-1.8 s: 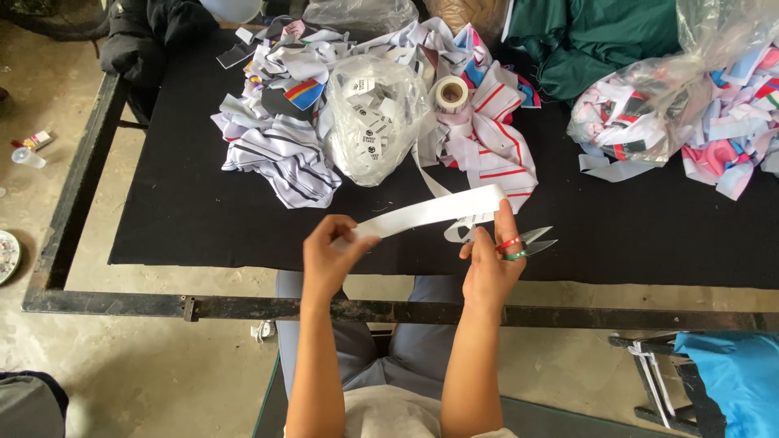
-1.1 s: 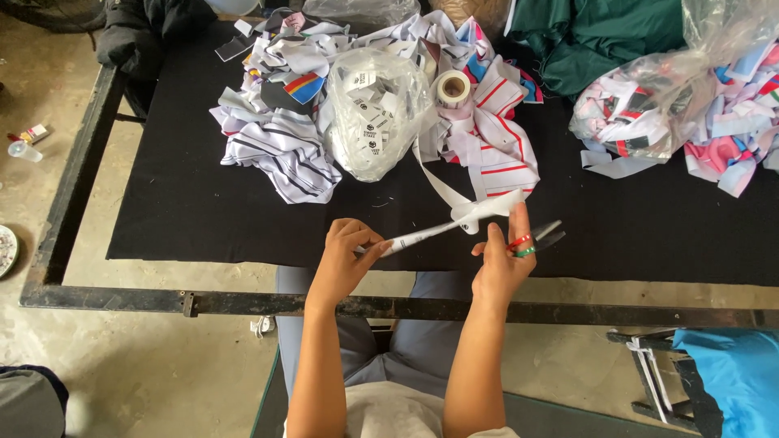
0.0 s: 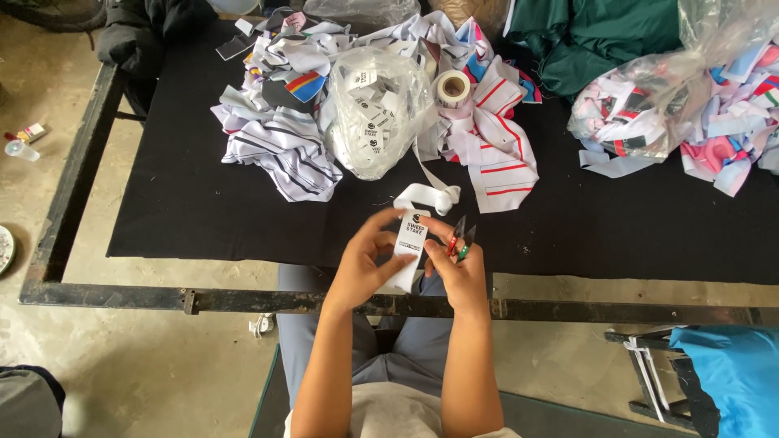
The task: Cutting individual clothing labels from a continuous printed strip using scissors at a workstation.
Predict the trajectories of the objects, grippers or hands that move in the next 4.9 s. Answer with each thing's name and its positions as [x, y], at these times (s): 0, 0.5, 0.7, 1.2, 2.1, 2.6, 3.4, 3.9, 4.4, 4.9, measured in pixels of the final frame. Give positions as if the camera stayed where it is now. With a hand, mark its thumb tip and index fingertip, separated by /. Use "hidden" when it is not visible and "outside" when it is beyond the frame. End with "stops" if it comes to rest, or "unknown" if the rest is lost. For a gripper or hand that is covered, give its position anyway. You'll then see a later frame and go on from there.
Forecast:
white printed label strip: [413, 227] [399, 228] [393, 216] [396, 209] [408, 211] stops
red and green thread snips: [460, 242] [455, 241] [454, 225] [433, 221] [453, 260] [492, 258] [471, 251] stops
left hand: [413, 260]/[407, 212] [409, 249]/[418, 233] [400, 244]/[400, 221] [397, 230]/[392, 210] [424, 263]/[422, 241] [428, 265]/[425, 241] [432, 260]/[433, 234] stops
right hand: [428, 244]/[426, 222] [426, 240]/[423, 220] [442, 238]/[445, 226] [436, 233]/[438, 213] [443, 261]/[432, 246] [487, 241]/[476, 273] [455, 235]/[452, 270] [451, 233]/[446, 263] [451, 232]/[446, 261] [448, 232]/[443, 255]

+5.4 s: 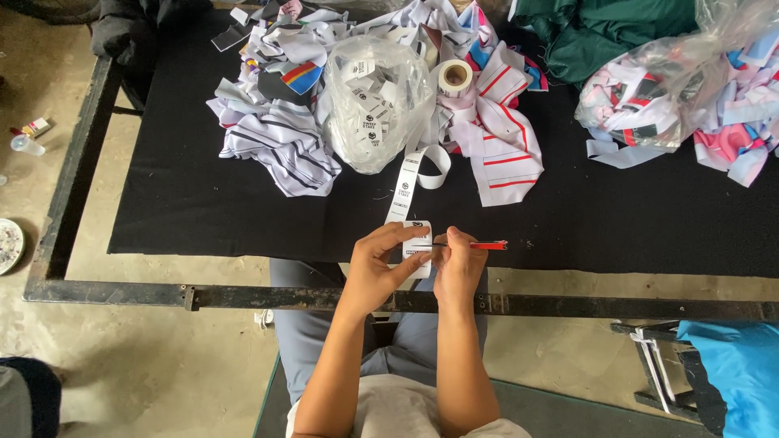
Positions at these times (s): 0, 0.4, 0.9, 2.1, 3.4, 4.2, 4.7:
white printed label strip: [402, 204] [402, 205] [402, 206] [401, 208] [400, 211] [428, 221] [438, 214]
red and green thread snips: [469, 245] [469, 245] [469, 246] [464, 246] [488, 244] [512, 200] [552, 188]
left hand: [427, 256]/[427, 228] [428, 258]/[430, 232] [428, 258]/[428, 231] [431, 260]/[431, 233] [418, 254]/[412, 225] [384, 274]/[397, 265] [366, 269]/[375, 238]
right hand: [447, 230]/[449, 247] [447, 229]/[446, 246] [447, 227]/[443, 255] [445, 230]/[453, 240] [483, 233]/[461, 242] [488, 203]/[473, 166] [518, 187]/[521, 163]

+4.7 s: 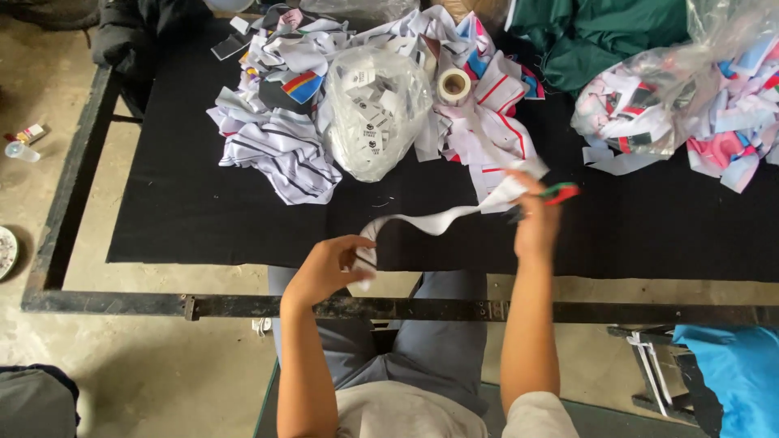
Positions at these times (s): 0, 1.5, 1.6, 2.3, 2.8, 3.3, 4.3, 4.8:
white printed label strip: [436, 223] [415, 211] [413, 216] [429, 207] [434, 224] [419, 211] stops
red and green thread snips: [548, 197] [415, 272] [409, 266] [452, 213] [461, 209] stops
left hand: [364, 277]/[373, 247] [421, 206]/[419, 187] [421, 218]/[418, 192] [417, 224]/[423, 226] [419, 216]/[417, 208] [418, 223]/[409, 224] [429, 239]/[427, 216] [415, 225]/[411, 188]
right hand: [514, 196]/[517, 173] [414, 261]/[397, 260] [410, 257]/[391, 258] [435, 203]/[439, 197] [434, 200]/[434, 197] [426, 210]/[428, 192] [430, 209]/[431, 204] [426, 210]/[432, 205]

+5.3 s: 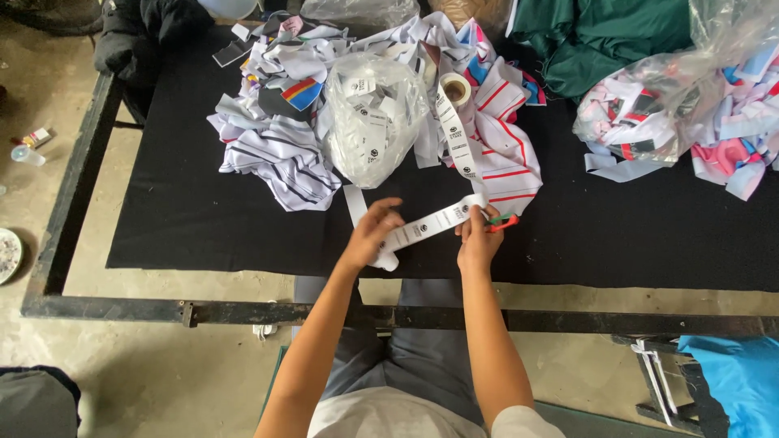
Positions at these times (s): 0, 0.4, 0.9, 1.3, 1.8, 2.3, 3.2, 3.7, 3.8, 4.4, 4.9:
white printed label strip: [435, 224] [441, 224] [409, 206] [408, 209] [440, 205] [434, 213] [420, 204] [407, 203] [413, 206] [415, 209] [421, 207]
red and green thread snips: [499, 223] [516, 228] [433, 233] [434, 231] [487, 217] [480, 221] [502, 222] [461, 224] [441, 226] [416, 246] [453, 233]
left hand: [393, 219]/[399, 200] [400, 247]/[404, 217] [379, 211]/[370, 193] [404, 229]/[395, 201] [407, 238]/[407, 211] [411, 245]/[410, 214] [366, 219]/[365, 206] [357, 209]/[351, 196] [375, 212]/[364, 198] [408, 228]/[399, 218] [396, 215]/[391, 222]
right hand: [473, 205]/[477, 206] [494, 208]/[498, 207] [412, 232]/[406, 213] [415, 231]/[408, 208] [468, 207]/[469, 187] [457, 211]/[455, 193] [482, 208]/[487, 186] [448, 215]/[469, 192] [430, 221]/[445, 200] [410, 236]/[411, 207] [444, 222]/[461, 194]

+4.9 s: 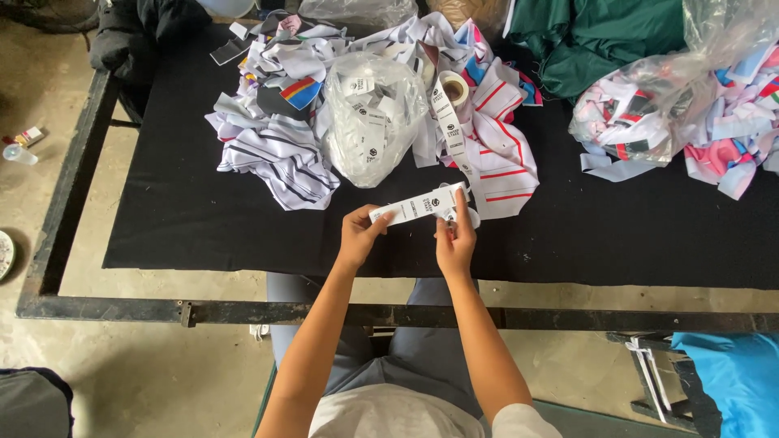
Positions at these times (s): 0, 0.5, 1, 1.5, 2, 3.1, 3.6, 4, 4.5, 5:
white printed label strip: [420, 206] [426, 197] [428, 203] [429, 204] [427, 203] [406, 201] [419, 194] [405, 203] [400, 201] [398, 206]
red and green thread snips: [452, 231] [474, 225] [414, 245] [421, 234] [426, 231] [468, 221] [529, 230] [489, 223] [429, 240] [442, 234]
left hand: [394, 214]/[390, 220] [359, 198]/[366, 202] [396, 217]/[399, 224] [400, 216]/[401, 221] [392, 222]/[396, 217] [379, 214]/[383, 212] [314, 203]/[318, 204] [334, 197]/[337, 201] [374, 214]/[380, 222] [390, 226]/[392, 230]
right hand: [442, 220]/[459, 192] [464, 217]/[486, 194] [403, 241]/[410, 203] [409, 230]/[410, 219] [415, 225]/[413, 216] [440, 222]/[442, 188] [516, 214]/[523, 192] [480, 207]/[455, 210] [432, 225]/[400, 206] [448, 217]/[412, 204]

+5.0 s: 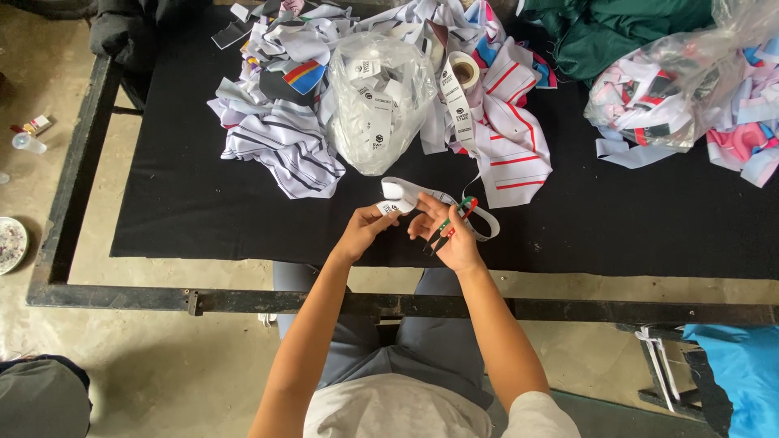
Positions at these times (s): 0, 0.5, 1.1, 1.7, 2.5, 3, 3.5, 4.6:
white printed label strip: [404, 195] [429, 190] [417, 204] [418, 201] [418, 207] [398, 180] [397, 182] [391, 211]
red and green thread snips: [450, 224] [478, 218] [453, 221] [454, 220] [460, 214] [453, 216] [433, 203] [420, 218]
left hand: [397, 216]/[399, 220] [393, 209]/[399, 213] [409, 226]/[405, 188] [410, 224]/[409, 199] [402, 227]/[418, 215] [389, 206]/[391, 193] [392, 209]/[393, 197] [374, 200]/[370, 179]
right hand: [456, 206]/[419, 192] [490, 199]/[459, 177] [459, 203]/[420, 198] [460, 202]/[423, 192] [466, 196]/[430, 188] [456, 197]/[430, 208] [453, 213]/[429, 187] [401, 233]/[408, 233]

